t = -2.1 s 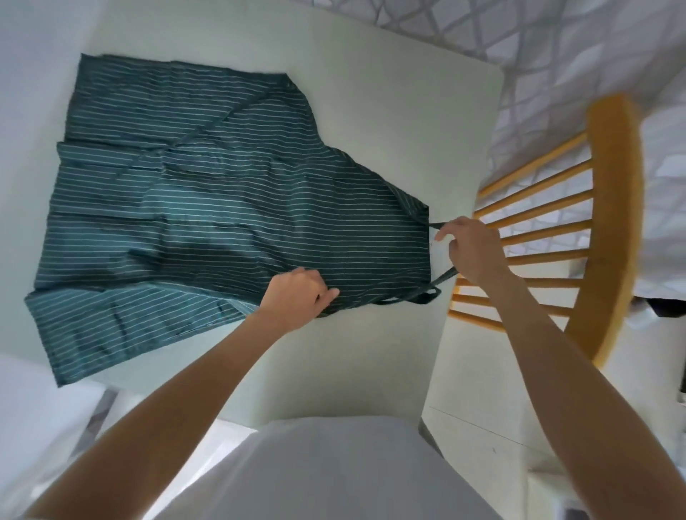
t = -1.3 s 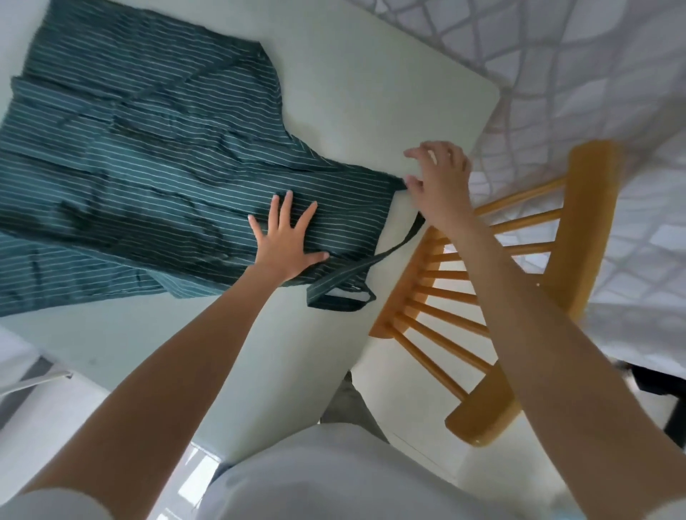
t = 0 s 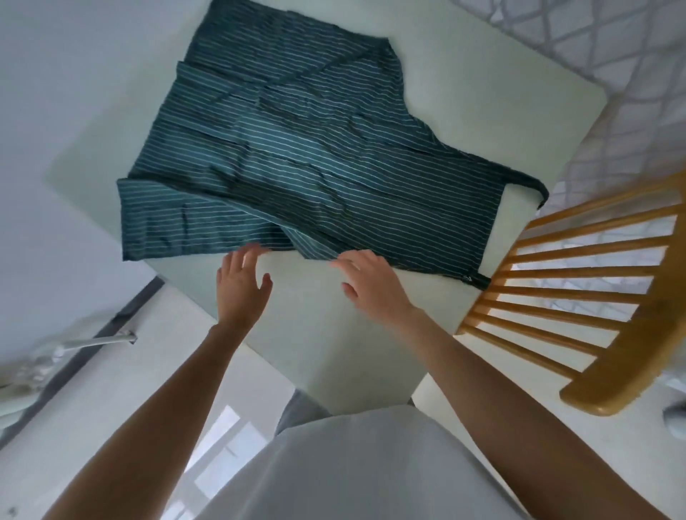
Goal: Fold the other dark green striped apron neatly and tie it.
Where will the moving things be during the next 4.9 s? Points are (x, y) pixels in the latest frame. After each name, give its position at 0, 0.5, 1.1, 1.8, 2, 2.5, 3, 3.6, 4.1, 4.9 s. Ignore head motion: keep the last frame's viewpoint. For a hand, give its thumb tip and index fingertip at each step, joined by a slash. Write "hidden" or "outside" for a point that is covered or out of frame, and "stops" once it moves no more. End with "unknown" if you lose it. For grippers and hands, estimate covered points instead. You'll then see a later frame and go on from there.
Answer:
dark green striped apron: (300, 161) (287, 147) (265, 155) (265, 189) (259, 192) (270, 201) (269, 206) (293, 271) (288, 243) (292, 221)
left hand: (266, 274)/(263, 253) (240, 233)/(242, 236) (208, 229)/(209, 231) (220, 265)/(222, 263) (221, 266)/(222, 265) (224, 282)/(224, 279) (212, 308)/(216, 296) (167, 358)/(176, 347) (167, 223)/(167, 214) (227, 189)/(228, 187)
right hand: (348, 286)/(338, 264) (363, 219)/(364, 211) (227, 247)/(262, 238) (314, 260)/(312, 266) (360, 262)/(351, 258) (327, 307)/(347, 289) (359, 292)/(363, 285) (377, 332)/(386, 321) (387, 172)/(407, 169) (300, 166)/(304, 164)

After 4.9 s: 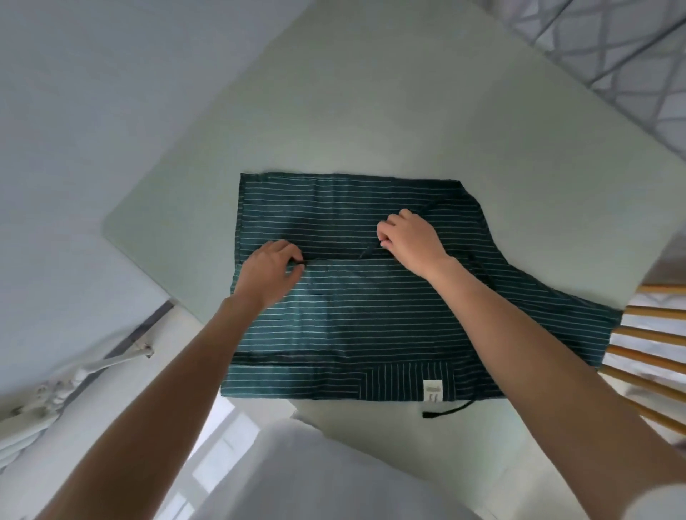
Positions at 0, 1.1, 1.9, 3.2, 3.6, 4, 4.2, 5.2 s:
dark green striped apron: (370, 300) (384, 301) (377, 264) (385, 263) (402, 272) (420, 287) (430, 291) (427, 295)
left hand: (303, 262)/(300, 255) (302, 250)/(300, 245) (308, 172)/(302, 169) (458, 324)/(456, 272) (444, 340)/(450, 281) (518, 369)/(516, 345) (534, 375)/(538, 358) (513, 378)/(518, 377)
right hand: (380, 238)/(382, 234) (476, 264)/(480, 263) (469, 195)/(471, 182) (531, 339)/(561, 326) (606, 343)/(610, 333) (625, 354)/(647, 354) (582, 386)/(616, 381) (587, 392)/(584, 397)

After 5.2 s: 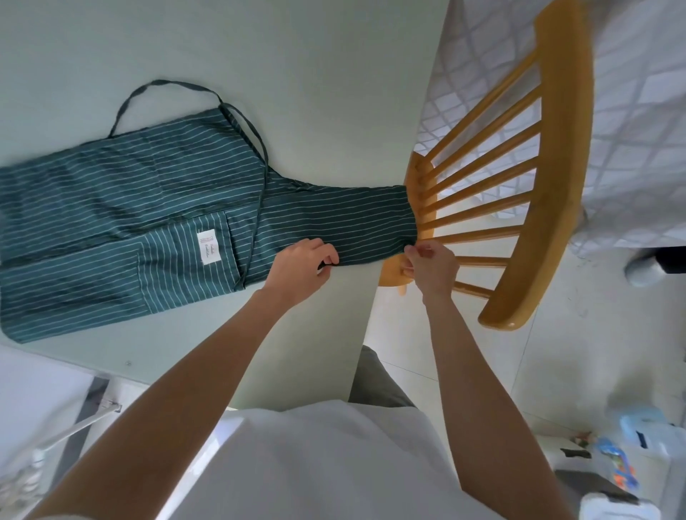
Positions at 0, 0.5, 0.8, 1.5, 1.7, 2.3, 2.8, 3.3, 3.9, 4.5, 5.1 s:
dark green striped apron: (188, 220) (191, 226) (186, 227) (190, 226) (187, 224) (190, 234) (170, 232) (112, 248) (176, 211) (176, 206) (168, 213)
left hand: (328, 260)/(336, 258) (328, 276)/(338, 270) (312, 280)/(322, 263) (275, 231)/(273, 223) (308, 148)/(308, 137) (207, 317)/(195, 292) (125, 321)/(119, 299) (10, 274)/(17, 269) (55, 186)/(67, 187) (187, 203)/(192, 183) (231, 243)/(225, 201)
right hand: (407, 241)/(411, 247) (429, 244)/(430, 229) (392, 201)/(403, 189) (335, 237)/(331, 214) (332, 242)/(333, 214) (264, 325)/(254, 299) (227, 292)/(234, 292) (188, 243)/(207, 240) (219, 154)/(232, 152) (274, 221)/(289, 203) (321, 254)/(333, 244)

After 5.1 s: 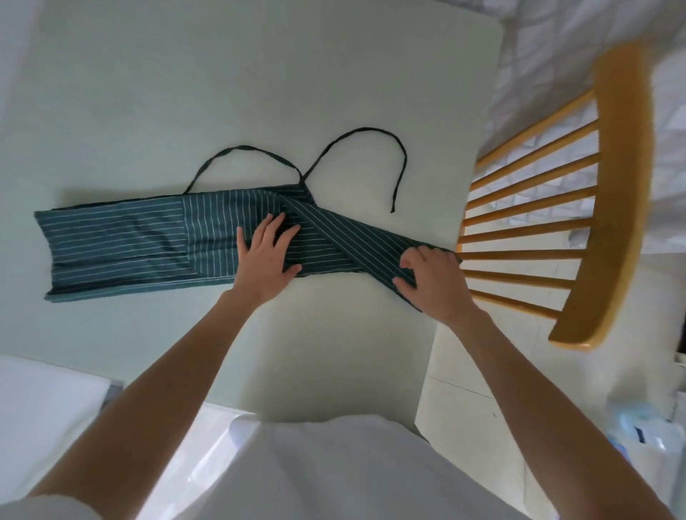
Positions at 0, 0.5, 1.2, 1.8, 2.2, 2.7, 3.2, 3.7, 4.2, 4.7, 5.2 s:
dark green striped apron: (247, 236) (274, 234) (275, 230) (265, 230) (259, 234) (246, 246) (306, 217) (351, 235) (370, 242) (372, 237) (369, 236)
left hand: (299, 264)/(294, 222) (322, 264)/(305, 215) (351, 256)/(320, 202) (185, 269)/(169, 249) (91, 283)/(47, 274) (41, 269)/(35, 274) (348, 236)/(346, 225) (287, 284)/(250, 252) (273, 287)/(284, 267) (280, 294)/(296, 266) (271, 230)/(267, 222)
right hand: (394, 276)/(405, 266) (450, 180)/(453, 181) (459, 205)/(466, 209) (261, 260)/(256, 246) (200, 264)/(217, 225) (223, 270)/(231, 253) (404, 246)/(401, 233) (398, 234)/(411, 231) (453, 234)/(464, 224) (455, 220)/(471, 208) (365, 272)/(365, 248)

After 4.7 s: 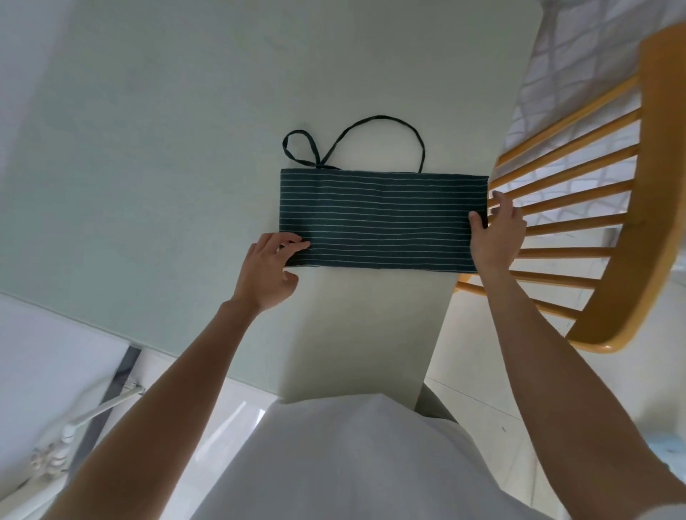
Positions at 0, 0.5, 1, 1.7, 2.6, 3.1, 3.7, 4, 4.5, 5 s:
dark green striped apron: (384, 220) (380, 217) (358, 209) (359, 213) (357, 213) (365, 167) (366, 168) (362, 183) (360, 175) (367, 158)
left hand: (285, 270)/(304, 242) (283, 205)/(279, 197) (293, 276)/(286, 263) (280, 236)/(282, 218) (310, 257)/(320, 236) (260, 173)/(268, 157) (320, 203)/(312, 193) (312, 215)/(305, 197) (329, 237)/(333, 175) (323, 137)/(314, 142)
right hand: (473, 208)/(492, 197) (373, 254)/(376, 231) (382, 233)/(370, 216) (377, 266)/(375, 251) (398, 278)/(389, 272) (416, 149)/(413, 153) (402, 199)/(411, 192) (393, 218)/(413, 202) (395, 206)/(395, 198) (410, 146)/(414, 137)

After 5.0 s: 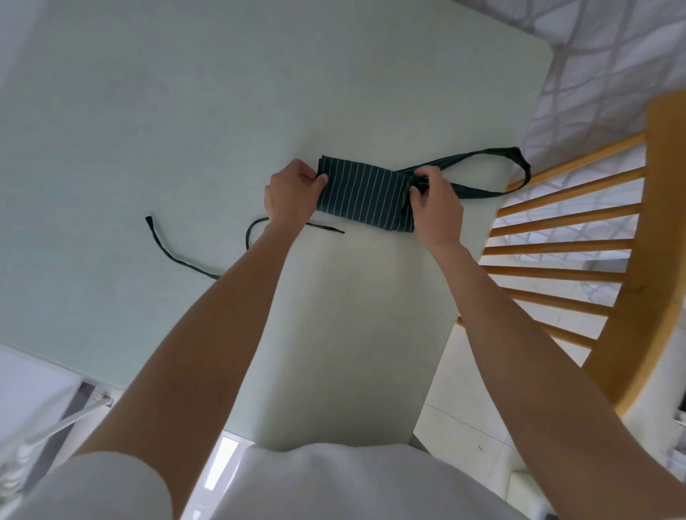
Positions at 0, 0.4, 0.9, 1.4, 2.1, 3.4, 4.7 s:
dark green striped apron: (367, 194) (356, 253) (356, 262) (359, 273) (371, 305) (349, 384) (261, 376)
left hand: (322, 171)/(312, 173) (339, 265)/(330, 243) (353, 289)/(340, 246) (351, 307)/(344, 252) (364, 321)/(351, 289) (306, 349)/(327, 348) (228, 396)/(232, 385)
right hand: (413, 187)/(418, 176) (387, 293)/(391, 291) (370, 277)/(364, 244) (376, 297)/(375, 246) (372, 321)/(384, 295) (363, 421)/(349, 360) (268, 373)/(270, 350)

